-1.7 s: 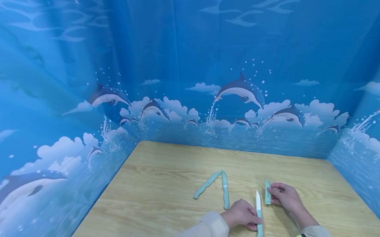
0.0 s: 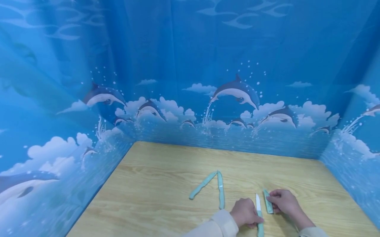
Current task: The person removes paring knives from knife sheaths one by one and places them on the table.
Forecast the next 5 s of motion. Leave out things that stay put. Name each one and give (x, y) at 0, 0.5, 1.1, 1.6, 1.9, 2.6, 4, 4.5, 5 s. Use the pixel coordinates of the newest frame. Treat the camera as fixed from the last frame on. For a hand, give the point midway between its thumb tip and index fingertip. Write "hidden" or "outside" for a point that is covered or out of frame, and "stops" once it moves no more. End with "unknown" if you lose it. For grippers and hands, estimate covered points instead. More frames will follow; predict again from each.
mint-handled paring knife: (259, 215) (258, 213) (258, 211) (261, 213) (260, 214) (263, 213) (272, 216) stops
left hand: (262, 223) (261, 222) (262, 221) (262, 220) (262, 220) (261, 219) (247, 203) (237, 199) (230, 196)
right hand: (269, 198) (268, 199) (268, 199) (269, 200) (271, 195) (273, 187) (260, 182) (255, 181) (250, 180)

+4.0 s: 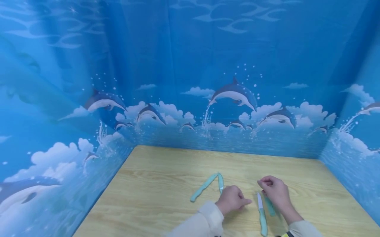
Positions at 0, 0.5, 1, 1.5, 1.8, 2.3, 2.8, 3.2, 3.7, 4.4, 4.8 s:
left hand: (247, 204) (238, 200) (231, 197) (225, 195) (221, 195) (220, 195) (223, 197) stops
right hand: (260, 183) (255, 181) (250, 181) (241, 179) (238, 179) (231, 178) (227, 179) (226, 180) (225, 182) (223, 185) (222, 184)

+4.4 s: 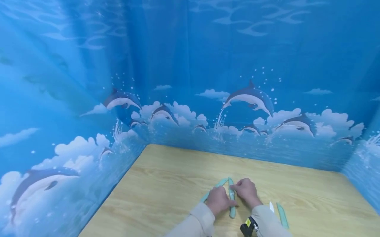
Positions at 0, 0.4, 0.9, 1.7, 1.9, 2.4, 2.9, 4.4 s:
mint green knife sheath: (231, 186) (231, 186) (231, 185) (232, 185) (231, 185) (233, 184) (233, 182) (235, 178)
right hand: (233, 190) (232, 189) (231, 188) (232, 188) (232, 189) (234, 188) (233, 186) (235, 177)

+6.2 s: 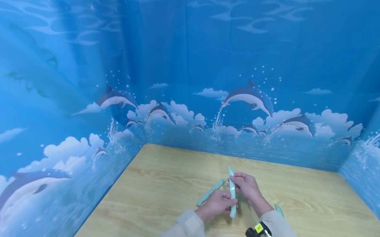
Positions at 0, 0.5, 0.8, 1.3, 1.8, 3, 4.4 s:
right hand: (232, 176) (231, 177) (231, 177) (232, 175) (233, 177) (235, 180) (238, 181)

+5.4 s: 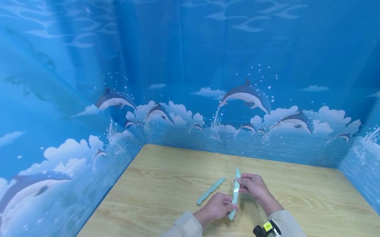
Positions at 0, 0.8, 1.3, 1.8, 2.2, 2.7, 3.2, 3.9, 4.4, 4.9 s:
left hand: (237, 206) (236, 208) (236, 208) (237, 209) (237, 210) (238, 211) (237, 212) stops

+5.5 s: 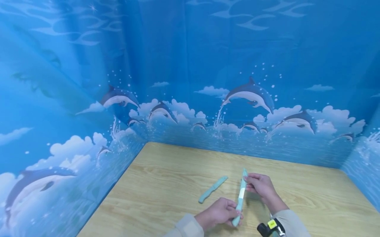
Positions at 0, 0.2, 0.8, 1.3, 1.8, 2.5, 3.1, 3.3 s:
mint-handled paring knife: (240, 200) (241, 200) (242, 202) (241, 203) (242, 204) (242, 206) stops
left hand: (241, 213) (241, 213) (242, 215) (242, 216) (242, 217) (242, 218) stops

